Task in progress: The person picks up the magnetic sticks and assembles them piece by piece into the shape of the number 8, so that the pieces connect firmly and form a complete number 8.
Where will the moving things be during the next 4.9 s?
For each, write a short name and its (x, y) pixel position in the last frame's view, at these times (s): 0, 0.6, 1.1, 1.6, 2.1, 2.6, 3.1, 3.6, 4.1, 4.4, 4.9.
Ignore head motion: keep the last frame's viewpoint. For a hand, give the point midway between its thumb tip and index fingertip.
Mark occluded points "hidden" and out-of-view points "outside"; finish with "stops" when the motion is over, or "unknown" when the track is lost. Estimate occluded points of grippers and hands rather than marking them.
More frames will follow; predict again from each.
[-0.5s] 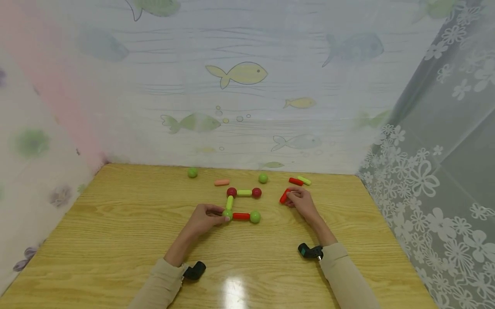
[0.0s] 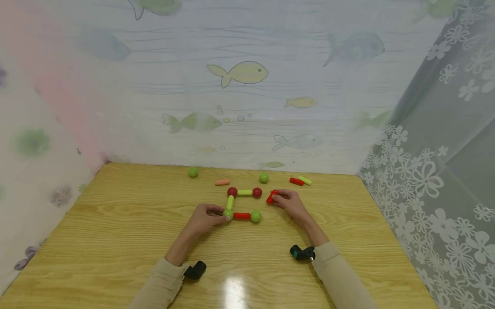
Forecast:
green magnetic ball: (228, 215) (229, 216) (229, 216) (230, 216) (229, 214) (229, 215) (226, 203) (224, 203) (224, 213) stops
red magnetic stick: (242, 215) (243, 217) (243, 217) (243, 216) (243, 215) (243, 216) (240, 206) (239, 211) stops
red magnetic stick: (271, 197) (264, 202) (259, 205) (257, 205) (257, 203) (258, 204) (255, 197) (254, 197) (254, 197) (256, 205) (255, 205)
peach magnetic stick: (223, 182) (223, 182) (223, 182) (223, 182) (223, 182) (223, 182) (223, 182) (223, 182) (223, 182) (223, 182) (212, 186)
left hand: (225, 214) (225, 215) (226, 216) (226, 215) (226, 215) (226, 214) (225, 205) (221, 204) (214, 193) (214, 195) (220, 184)
right hand: (271, 194) (262, 197) (256, 200) (254, 201) (254, 201) (254, 201) (253, 195) (251, 194) (250, 194) (252, 203) (252, 203)

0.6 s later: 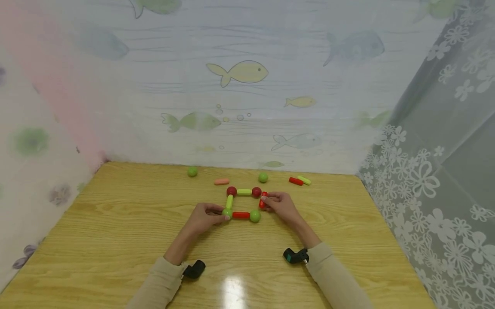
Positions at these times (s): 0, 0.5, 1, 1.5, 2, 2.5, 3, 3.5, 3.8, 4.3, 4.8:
green magnetic ball: (227, 214) (228, 214) (228, 214) (228, 213) (228, 213) (225, 202) (223, 202) (223, 211) stops
red magnetic stick: (241, 215) (242, 215) (241, 215) (242, 214) (242, 214) (239, 204) (237, 210) stops
red magnetic stick: (263, 201) (258, 203) (256, 203) (256, 202) (256, 202) (254, 196) (253, 195) (253, 195) (255, 204) stops
peach magnetic stick: (221, 181) (221, 181) (221, 181) (221, 181) (221, 181) (221, 181) (221, 181) (221, 181) (221, 181) (207, 184) (197, 195)
left hand: (224, 214) (225, 214) (225, 213) (225, 213) (225, 213) (224, 204) (220, 203) (214, 192) (214, 193) (219, 183) (216, 194)
right hand: (261, 196) (255, 199) (253, 200) (253, 200) (253, 200) (252, 193) (250, 193) (250, 193) (251, 202) stops

